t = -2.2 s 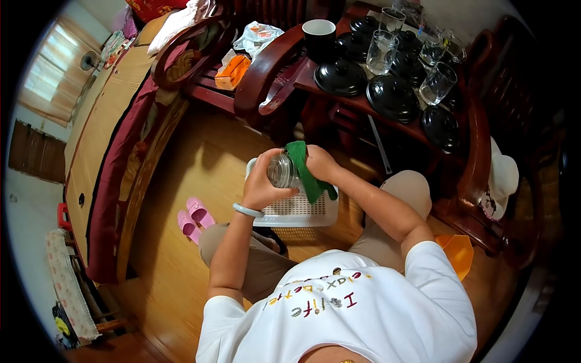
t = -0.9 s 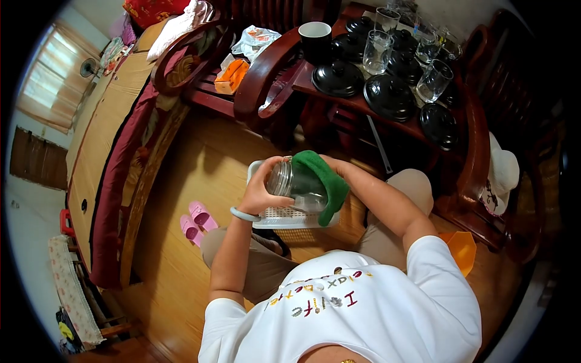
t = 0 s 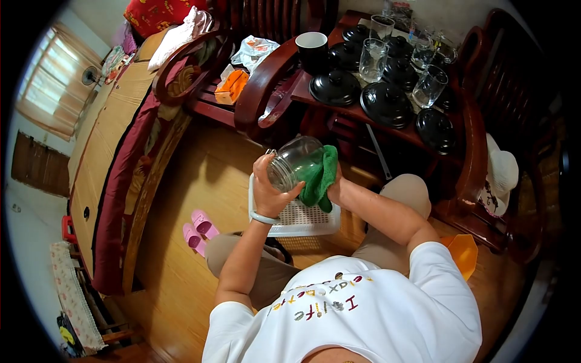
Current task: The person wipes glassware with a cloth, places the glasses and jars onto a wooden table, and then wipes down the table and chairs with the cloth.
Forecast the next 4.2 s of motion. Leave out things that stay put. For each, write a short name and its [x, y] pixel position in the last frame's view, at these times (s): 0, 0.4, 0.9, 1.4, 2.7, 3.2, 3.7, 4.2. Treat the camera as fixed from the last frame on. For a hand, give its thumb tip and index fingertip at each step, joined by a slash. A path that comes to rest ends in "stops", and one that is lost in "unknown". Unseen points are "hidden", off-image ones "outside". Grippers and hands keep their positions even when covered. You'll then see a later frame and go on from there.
clear glass clip-top jar: [296, 162] [297, 169] [295, 180] [290, 175] [289, 187] [296, 193] [300, 196] [300, 181]
green cloth: [320, 179] [322, 175] [323, 169] [322, 173] [316, 192] stops
left hand: [299, 182]/[270, 154] [300, 186]/[282, 157] [288, 193]/[272, 160] [273, 181]/[272, 162] [292, 202]/[269, 155] [294, 212]/[277, 156] [291, 203]/[278, 160] [263, 170]/[270, 154]
right hand: [318, 150]/[306, 156] [321, 146]/[310, 154] [314, 150]/[297, 160] [316, 147]/[309, 156] [291, 186]/[283, 148] [301, 214]/[281, 155] [297, 207]/[286, 154] [299, 173]/[300, 135]

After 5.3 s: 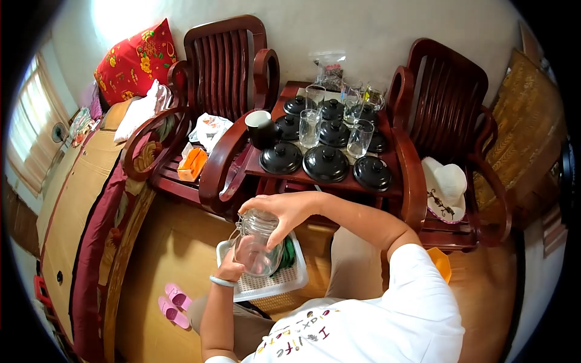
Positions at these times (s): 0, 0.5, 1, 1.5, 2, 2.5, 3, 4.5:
clear glass clip-top jar: [259, 242] [246, 126] [309, 57] [316, 75] [320, 80] stops
left hand: [244, 269]/[255, 235] [219, 230]/[241, 220] [229, 229]/[244, 221] [228, 227]/[241, 219] [223, 225]/[236, 219] [222, 223]/[235, 218] [201, 230]/[212, 224] [191, 233]/[195, 233]
right hand: [273, 248]/[244, 211] [260, 131]/[250, 87] [304, 60]/[313, 33] [311, 77]/[321, 58] [314, 83]/[324, 64] [318, 79]/[325, 65] [276, 40]/[276, 43] [239, 265]/[229, 247]

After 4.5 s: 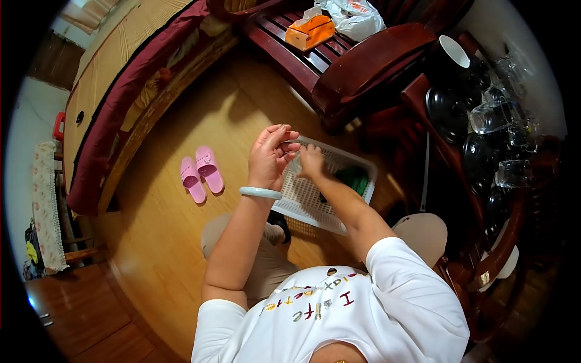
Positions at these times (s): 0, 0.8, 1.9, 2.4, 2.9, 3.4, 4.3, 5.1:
clear glass clip-top jar: hidden [324, 185] [334, 198] [302, 160] [290, 149] [282, 146] [318, 149] [349, 159]
green cloth: [350, 181] [350, 181] [350, 181] [341, 185] [338, 188] [347, 198] [349, 155] [368, 185]
left hand: [280, 127]/[284, 128] [313, 152]/[312, 144] [340, 189]/[334, 156] [268, 136]/[291, 131] [253, 130]/[282, 125] [239, 135]/[273, 124] [320, 138]/[307, 133] [334, 137]/[331, 125]
right hand: [301, 174]/[302, 148] [346, 200]/[338, 156] [353, 171]/[346, 147] [350, 199]/[349, 185] [351, 184]/[348, 182] [357, 190]/[356, 189] [342, 178]/[355, 146] [374, 146]/[358, 144]

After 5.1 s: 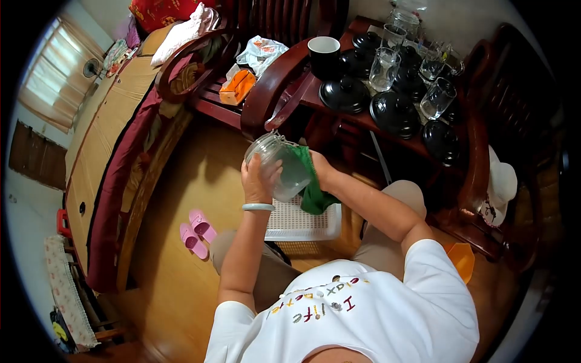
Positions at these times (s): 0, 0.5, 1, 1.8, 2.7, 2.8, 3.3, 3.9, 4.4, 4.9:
clear glass clip-top jar: [278, 166] [268, 165] [271, 170] [285, 165] [282, 173] [286, 172] [272, 165] [283, 174] [290, 172] [292, 163]
green cloth: [310, 181] [292, 170] [309, 193] [318, 183] [286, 153] [295, 155] [301, 168] [286, 158] [312, 171] [314, 178]
left hand: [256, 154]/[258, 149] [260, 156]/[242, 151] [244, 162]/[249, 147] [254, 161]/[249, 142] [258, 160]/[279, 150] [259, 160]/[284, 150] [245, 163]/[274, 150] [260, 161]/[280, 152] [261, 160]/[279, 152] [282, 171]/[273, 151]
right hand: [297, 149]/[284, 153] [287, 162]/[295, 142] [295, 150]/[278, 151] [304, 136]/[286, 147] [280, 162]/[281, 134] [285, 152]/[286, 129] [291, 146]/[290, 143] [282, 155]/[280, 131] [307, 130]/[286, 147] [315, 134]/[288, 143]

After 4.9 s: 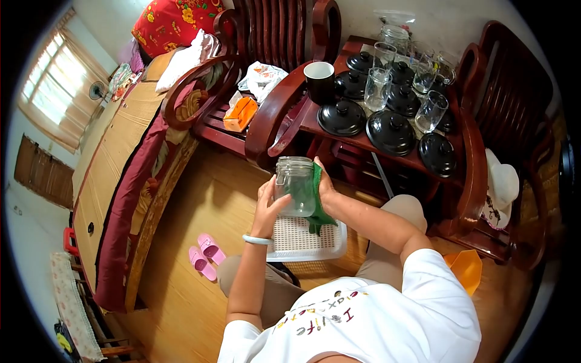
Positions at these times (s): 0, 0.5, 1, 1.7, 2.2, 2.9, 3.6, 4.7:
clear glass clip-top jar: [295, 186] [282, 188] [291, 193] [285, 191] [272, 185] [293, 184] [273, 177] [262, 182]
green cloth: [317, 200] [297, 172] [303, 172] [312, 182] [310, 185] [317, 176] [296, 172] [289, 187]
left hand: [286, 195]/[276, 176] [287, 190]/[280, 178] [290, 194]/[287, 181] [276, 193]/[279, 179] [249, 190]/[269, 173] [278, 184]/[284, 178] [279, 189]/[271, 178] [269, 188]/[262, 179]
right hand: [316, 157]/[290, 167] [295, 179]/[305, 154] [298, 165]/[300, 152] [318, 152]/[296, 157] [324, 155]/[303, 156] [317, 157]/[307, 160] [288, 196]/[295, 171] [280, 203]/[283, 179]

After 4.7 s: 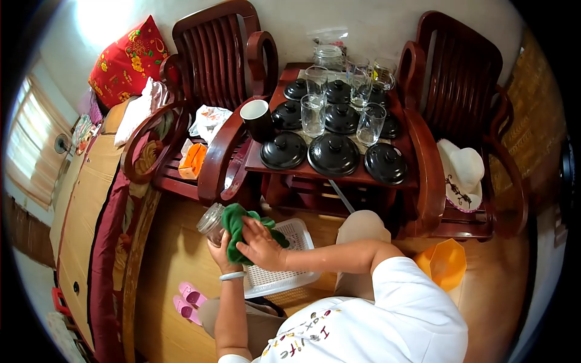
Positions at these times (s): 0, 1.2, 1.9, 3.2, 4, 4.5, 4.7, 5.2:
clear glass clip-top jar: [220, 227] [246, 228] [229, 227] [219, 230] [239, 235] [223, 230] [225, 228] [236, 229]
green cloth: [243, 229] hidden [244, 226] [246, 226] [263, 215] [258, 236] [259, 241] [268, 225]
left hand: [227, 231]/[220, 224] [244, 242]/[226, 221] [240, 233]/[233, 223] [226, 238]/[217, 223] [231, 248]/[235, 223] [216, 240]/[218, 222] [236, 233]/[213, 223] [239, 241]/[231, 219]

